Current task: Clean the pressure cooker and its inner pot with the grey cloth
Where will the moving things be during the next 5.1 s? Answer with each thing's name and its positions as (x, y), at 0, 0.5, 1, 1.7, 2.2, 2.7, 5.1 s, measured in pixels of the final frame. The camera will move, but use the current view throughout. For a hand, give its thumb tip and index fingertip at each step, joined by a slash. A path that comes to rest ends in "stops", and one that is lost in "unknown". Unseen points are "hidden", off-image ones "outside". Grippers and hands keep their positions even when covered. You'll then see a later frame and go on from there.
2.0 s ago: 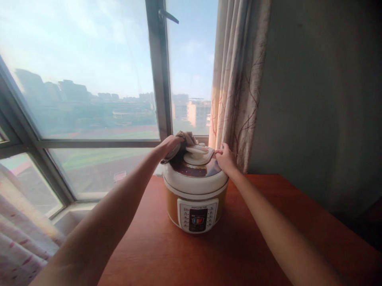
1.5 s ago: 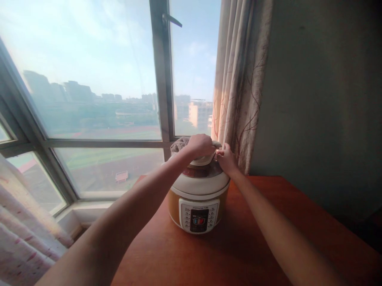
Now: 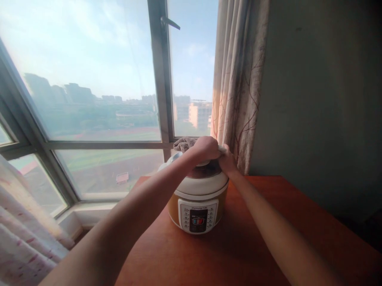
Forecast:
grey cloth: (185, 145) (191, 145) (188, 151) (183, 161) (180, 152) (182, 156) hidden
left hand: (219, 154)/(213, 151) (192, 144)/(196, 144) unknown

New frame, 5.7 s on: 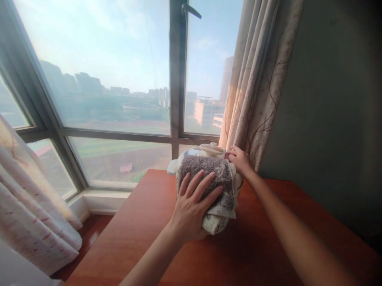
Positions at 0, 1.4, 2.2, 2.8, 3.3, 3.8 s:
grey cloth: (210, 187) hidden (191, 141) (187, 163) (230, 190) (212, 182)

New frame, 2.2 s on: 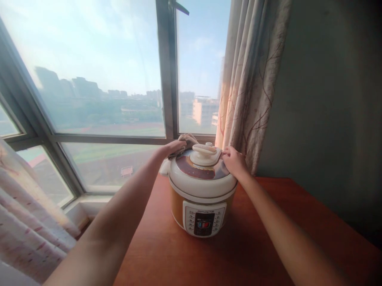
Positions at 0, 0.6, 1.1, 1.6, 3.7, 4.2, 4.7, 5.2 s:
grey cloth: (184, 143) (176, 168) (222, 195) (203, 187) (170, 180) (191, 190) (225, 176) (234, 155)
left hand: (187, 145)/(187, 149) (181, 185)/(186, 171) (233, 237)/(242, 202) (201, 208)/(202, 174) unknown
right hand: (225, 155)/(222, 150) (224, 155)/(222, 149) (221, 156)/(220, 152) (221, 155)/(222, 148) (173, 192)/(167, 174) (196, 205)/(193, 186) (226, 187)/(234, 173) (230, 157)/(231, 155)

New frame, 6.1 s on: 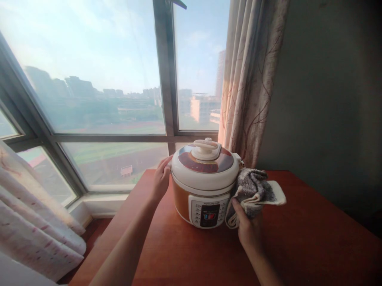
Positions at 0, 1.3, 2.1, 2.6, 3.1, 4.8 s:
grey cloth: (254, 193) hidden (246, 159) (245, 161) (250, 158) (231, 200)

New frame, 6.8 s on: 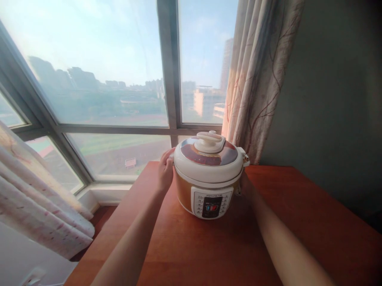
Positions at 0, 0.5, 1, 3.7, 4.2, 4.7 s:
grey cloth: (240, 186) (244, 202) (235, 155) (197, 245) (214, 247) (247, 205)
right hand: (237, 164)/(231, 163) (235, 202)/(240, 195) (229, 171)/(238, 154) (209, 231)/(200, 233) (226, 233)/(220, 231) (237, 204)/(241, 195)

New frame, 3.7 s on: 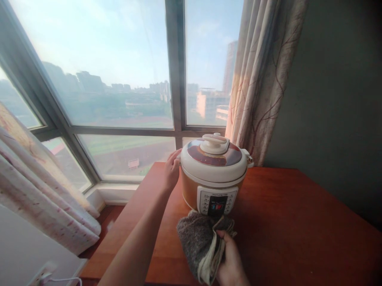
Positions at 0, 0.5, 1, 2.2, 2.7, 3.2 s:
grey cloth: (203, 242) (219, 244) (251, 205) (222, 222) (224, 162) (201, 202)
right hand: (214, 229)/(205, 231) (231, 232)/(225, 229) (241, 203)/(245, 195) (234, 223)/(218, 221) (228, 175)/(226, 153) (202, 222)/(185, 205)

